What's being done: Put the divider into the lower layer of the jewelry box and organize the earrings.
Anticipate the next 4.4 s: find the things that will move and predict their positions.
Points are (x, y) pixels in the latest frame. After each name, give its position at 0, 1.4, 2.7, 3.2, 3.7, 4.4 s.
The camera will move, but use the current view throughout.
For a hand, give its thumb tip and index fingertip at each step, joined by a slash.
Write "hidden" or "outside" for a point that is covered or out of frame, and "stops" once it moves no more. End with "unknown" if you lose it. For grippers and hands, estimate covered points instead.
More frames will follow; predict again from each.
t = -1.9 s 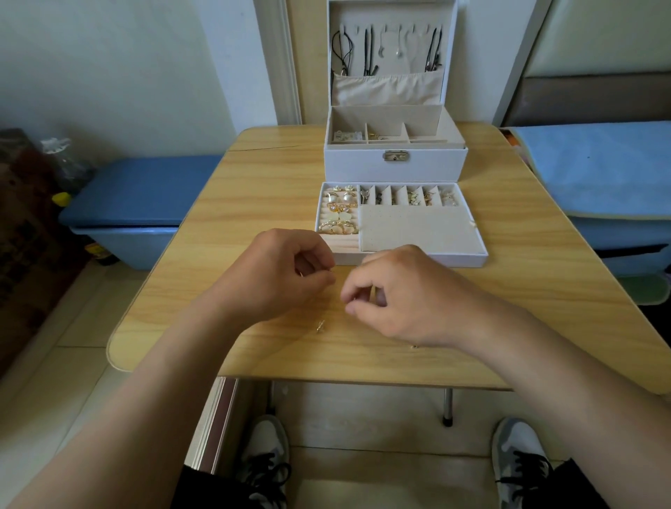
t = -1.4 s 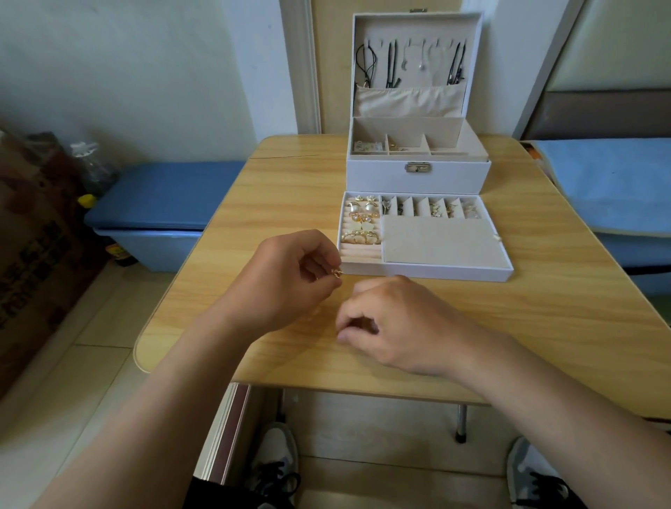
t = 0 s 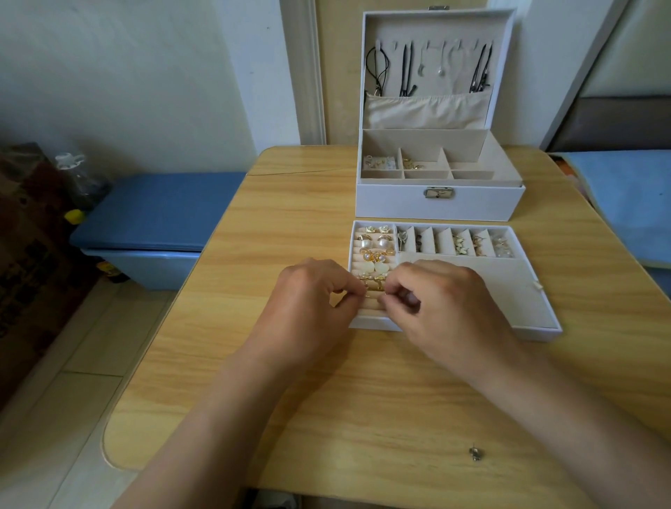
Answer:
right hand: (384, 296)/(396, 298) (390, 293)/(397, 301) (386, 283)/(386, 294) (383, 285)/(382, 296) (381, 282)/(387, 294) (380, 291)/(379, 303)

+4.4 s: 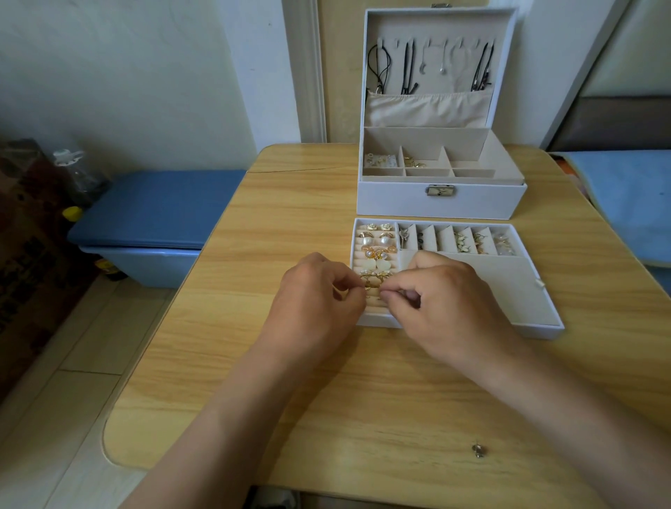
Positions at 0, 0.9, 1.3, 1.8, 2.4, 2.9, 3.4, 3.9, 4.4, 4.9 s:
dark silver stud earring: (478, 450) (478, 450) (478, 450) (478, 450) (478, 450) (478, 450) (478, 450) (478, 450) (460, 431) (440, 323)
left hand: (359, 286)/(364, 290) (358, 277)/(361, 282) (361, 273)/(368, 270) (363, 272)/(370, 274) (363, 270)/(368, 273) (362, 269)/(362, 262) (448, 355)/(457, 348) (462, 359)/(458, 362) (419, 326)/(421, 329) (361, 291)/(374, 286)
right hand: (383, 288)/(381, 300) (398, 280)/(398, 288) (393, 272)/(388, 278) (391, 268)/(388, 277) (391, 270)/(388, 277) (411, 279)/(407, 284) (464, 359)/(465, 368) (473, 456)/(472, 435) (459, 437)/(460, 429) (446, 327)/(432, 328)

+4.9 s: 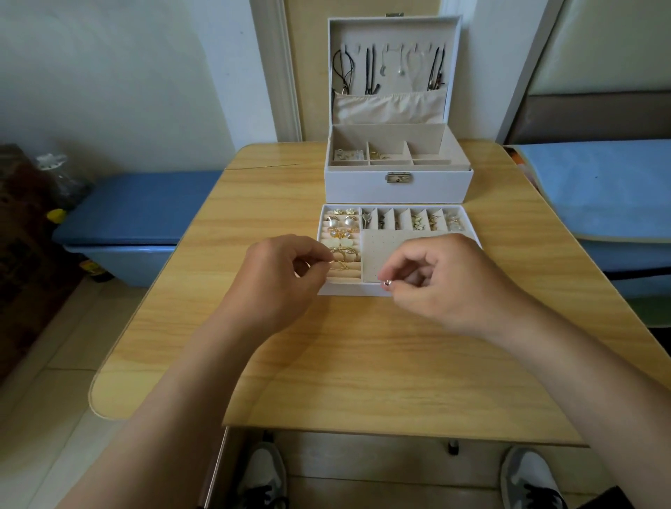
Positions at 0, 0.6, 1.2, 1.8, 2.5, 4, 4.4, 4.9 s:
dark silver stud earring: (387, 282) (350, 268) (343, 272) hidden hidden (343, 275) (343, 275) hidden
left hand: (322, 262)/(333, 257) (325, 270)/(332, 263) (324, 269)/(338, 263) (327, 270)/(342, 269) (329, 272)/(343, 271) (313, 245)/(319, 250) (302, 240)/(303, 219) (308, 241)/(326, 228)
right hand: (393, 287)/(379, 286) (357, 267)/(343, 264) (345, 272)/(341, 270) (344, 268)/(343, 271) (355, 269)/(345, 269) (361, 246)/(353, 248) (487, 244)/(498, 257) (489, 249)/(498, 260)

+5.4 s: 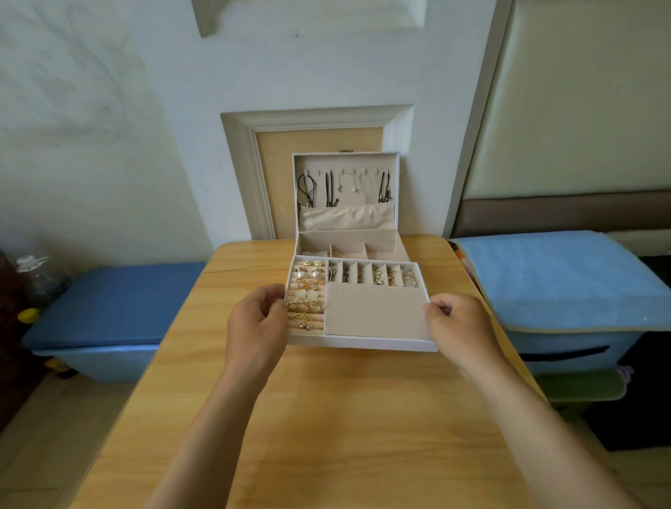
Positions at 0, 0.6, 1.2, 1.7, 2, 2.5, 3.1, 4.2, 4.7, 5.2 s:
white jewelry box with hinged lid: (351, 246) (351, 246) (351, 246) (354, 273) (355, 296) (359, 361) (362, 376) (364, 376) (366, 393) (364, 379)
white divider tray: (360, 302) (353, 250) (353, 260) (353, 265) (354, 283) (356, 328) (357, 343) (357, 343) (357, 343) hidden
left hand: (277, 304)/(294, 289) (292, 258)/(301, 242) (292, 260)/(288, 243) (292, 268)/(303, 275) (287, 291)/(300, 299) (272, 353)/(297, 357) (269, 310)/(274, 310) (256, 195)/(266, 203) (257, 348)/(264, 347) (285, 372)/(275, 371)
right hand: (429, 303)/(421, 318) (413, 242)/(409, 253) (413, 257)/(407, 257) (408, 260)/(410, 266) (416, 280)/(418, 285) (441, 346)/(450, 349) (441, 301)/(439, 321) (455, 188)/(438, 209) (466, 330)/(454, 319) (443, 356)/(443, 335)

